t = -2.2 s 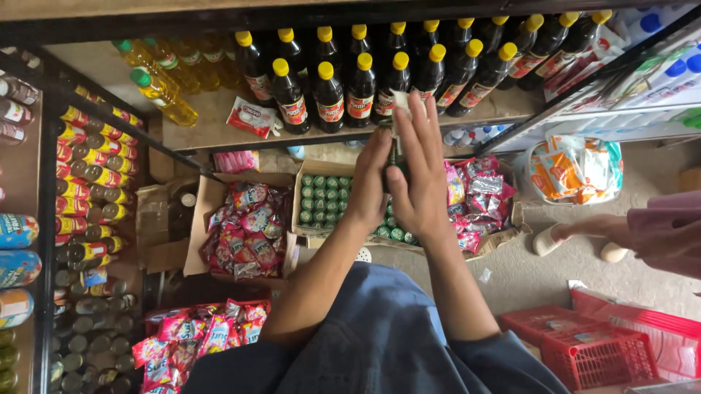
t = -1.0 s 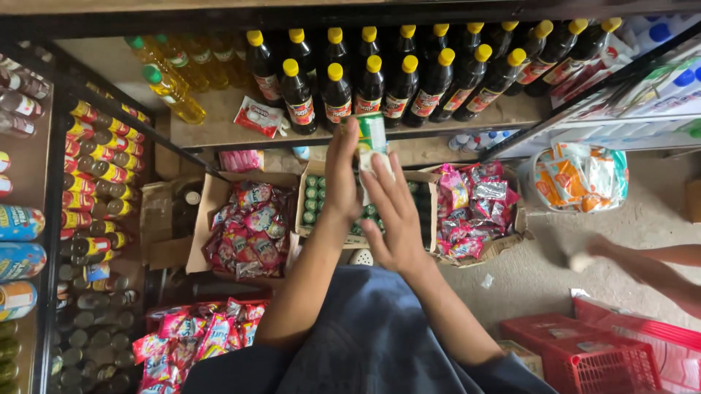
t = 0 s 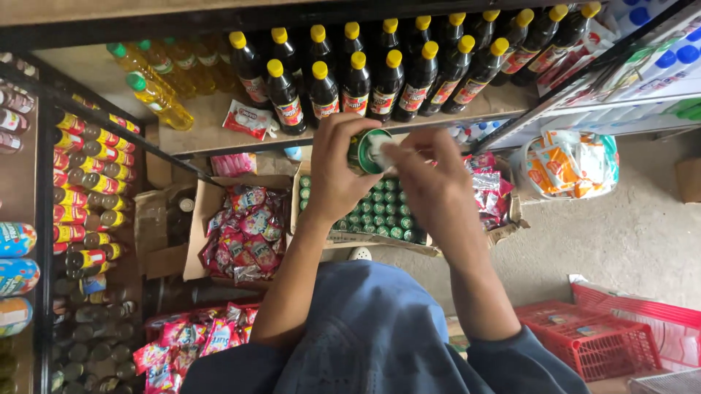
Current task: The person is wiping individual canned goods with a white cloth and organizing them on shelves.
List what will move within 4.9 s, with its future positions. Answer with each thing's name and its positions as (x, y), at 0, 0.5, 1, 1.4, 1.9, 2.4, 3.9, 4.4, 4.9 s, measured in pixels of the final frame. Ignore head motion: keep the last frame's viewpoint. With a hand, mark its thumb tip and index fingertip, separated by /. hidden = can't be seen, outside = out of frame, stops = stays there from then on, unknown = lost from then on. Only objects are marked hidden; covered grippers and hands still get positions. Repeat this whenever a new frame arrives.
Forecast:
white wiping cloth: (382, 150) (373, 167) (365, 162) (385, 160) (386, 151) (380, 150) (387, 151) (384, 154) (377, 157)
right hand: (402, 154)/(385, 149) (392, 163)/(381, 159) (383, 161)/(368, 152) (395, 165)/(389, 156) (382, 150)/(387, 144) (377, 147)/(377, 145) (386, 146)/(384, 140) (381, 150)/(382, 146) (378, 152)/(378, 151)

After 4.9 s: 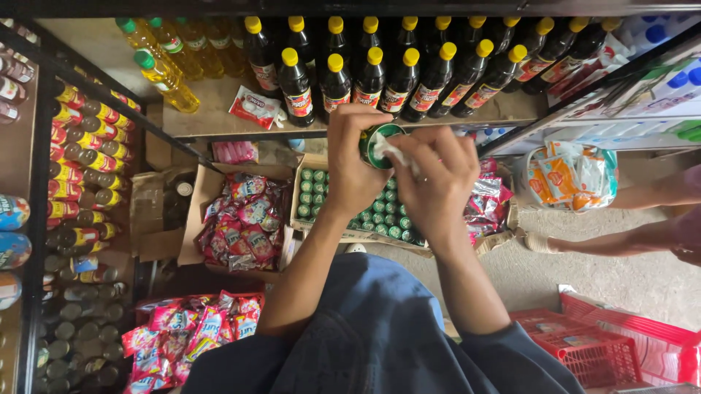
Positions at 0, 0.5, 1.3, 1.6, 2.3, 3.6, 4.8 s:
green Mega sardine can: (381, 146) (386, 142) (367, 148) (355, 124) (361, 127) (373, 140) (378, 129)
white wiping cloth: (389, 151) (404, 123) (364, 119) (356, 159) (389, 120) (358, 135) (379, 118)
left hand: (392, 146)/(390, 121) (382, 136)/(377, 110) (355, 120)/(371, 119) (329, 107)/(356, 105) (353, 113)/(356, 116) (350, 116)/(352, 130) (354, 100)/(360, 111)
right hand: (390, 146)/(391, 145) (429, 136)/(412, 118) (357, 195)/(370, 130) (353, 213)/(361, 157) (396, 140)/(388, 135) (374, 143)/(360, 150) (389, 130)/(380, 136)

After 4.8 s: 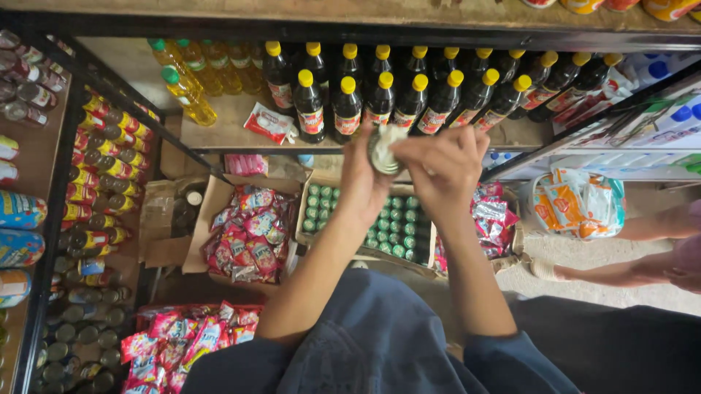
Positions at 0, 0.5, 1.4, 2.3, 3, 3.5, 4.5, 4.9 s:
green Mega sardine can: (384, 151) (383, 144) (370, 44) outside outside outside hidden hidden
white wiping cloth: (389, 140) (365, 160) (439, 16) outside outside outside outside (414, 18)
left hand: (364, 124)/(368, 134) (362, 122)/(375, 132) (396, 45)/outside outside outside outside outside (359, 70)/(359, 45)
right hand: (397, 151)/(389, 156) (384, 160)/(375, 164) (446, 40)/(450, 38) (439, 4)/(429, 4) outside/(433, 1) outside outside (422, 33)/(428, 20)

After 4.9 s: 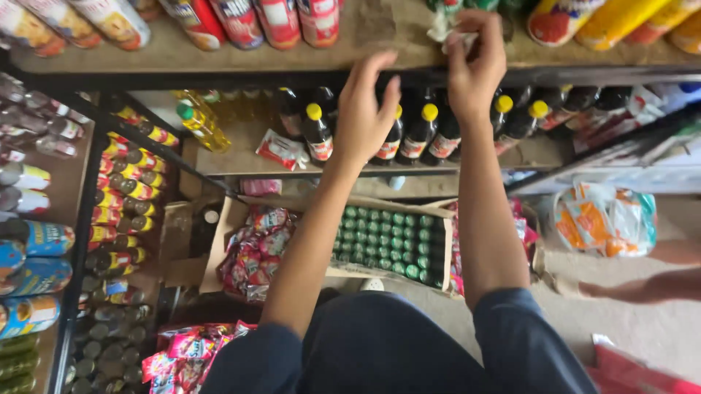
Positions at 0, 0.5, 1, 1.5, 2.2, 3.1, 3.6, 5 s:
white wiping cloth: (447, 30) (414, 217) (383, 250) (344, 253) (349, 223) (409, 209) (420, 194) (414, 199)
green Mega sardine can: hidden hidden hidden (345, 268) (347, 241) (398, 203) (407, 206) (406, 213)
left hand: (394, 77)/(394, 55) (363, 217)/(364, 204) (343, 266)/(346, 256) (333, 288)/(338, 276) (344, 250)/(337, 228) (387, 196)/(393, 186) (396, 183)/(402, 171) (399, 181)/(412, 184)
right hand: (454, 43)/(460, 31) (417, 217)/(413, 205) (379, 261)/(375, 257) (348, 273)/(341, 258) (349, 254)/(346, 230) (384, 258)/(396, 207) (397, 251)/(403, 195) (395, 251)/(400, 209)

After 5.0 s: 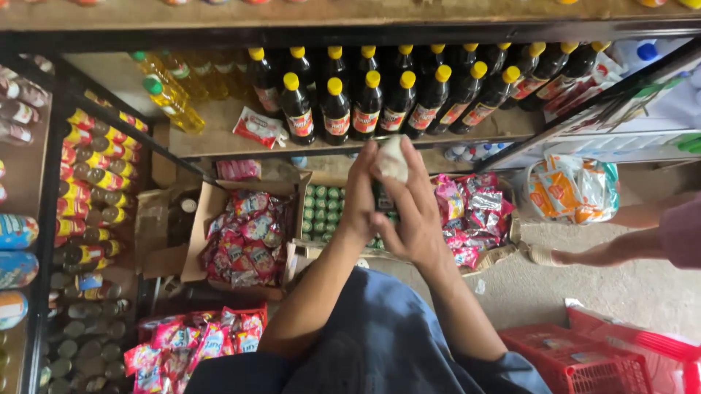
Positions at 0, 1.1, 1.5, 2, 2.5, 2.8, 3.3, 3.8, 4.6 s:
white wiping cloth: (390, 160) (373, 178) (377, 158) (370, 168) (368, 181) (386, 139) (374, 141) (375, 150) (394, 123)
green Mega sardine can: (381, 181) (367, 140) (363, 155) (360, 140) (352, 141) (372, 165) (365, 171) (368, 140) (379, 160)
left hand: (370, 143)/(385, 148) (354, 124)/(373, 122) (344, 131)/(375, 124) (327, 132)/(370, 121) (332, 140)/(350, 125) (356, 138)/(374, 128) (349, 130)/(374, 125) (354, 128)/(387, 121) (369, 121)/(393, 113)
right hand: (371, 225)/(374, 174) (355, 240)/(356, 187) (360, 229)/(359, 176) (358, 228)/(357, 188) (361, 240)/(354, 196) (372, 207)/(369, 153) (362, 213)/(357, 162) (366, 213)/(359, 168) (375, 191)/(373, 139)

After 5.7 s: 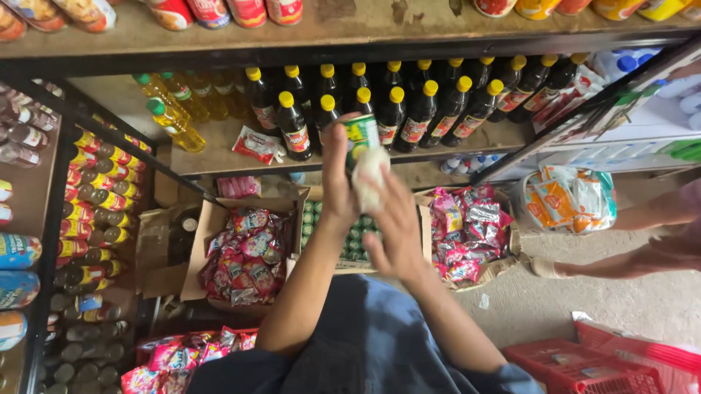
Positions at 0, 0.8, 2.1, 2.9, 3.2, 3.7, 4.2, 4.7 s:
white wiping cloth: (369, 177) (382, 142) (380, 163) (386, 170) (406, 144) (388, 152) (371, 171) (373, 188)
green Mega sardine can: (360, 140) (373, 177) (369, 151) (377, 134) (389, 178) (375, 173) (366, 144) (363, 154)
left hand: (344, 135)/(364, 125) (364, 150)/(383, 139) (352, 146)/(362, 143) (361, 128)/(387, 128) (385, 146)/(406, 146) (369, 146)/(388, 138) (352, 141)/(380, 141) (350, 146)/(373, 147)
right hand: (366, 235)/(356, 194) (367, 203)/(363, 166) (363, 216)/(362, 183) (370, 222)/(369, 195) (386, 204)/(383, 168) (373, 214)/(370, 181) (358, 226)/(355, 190) (366, 241)/(359, 202)

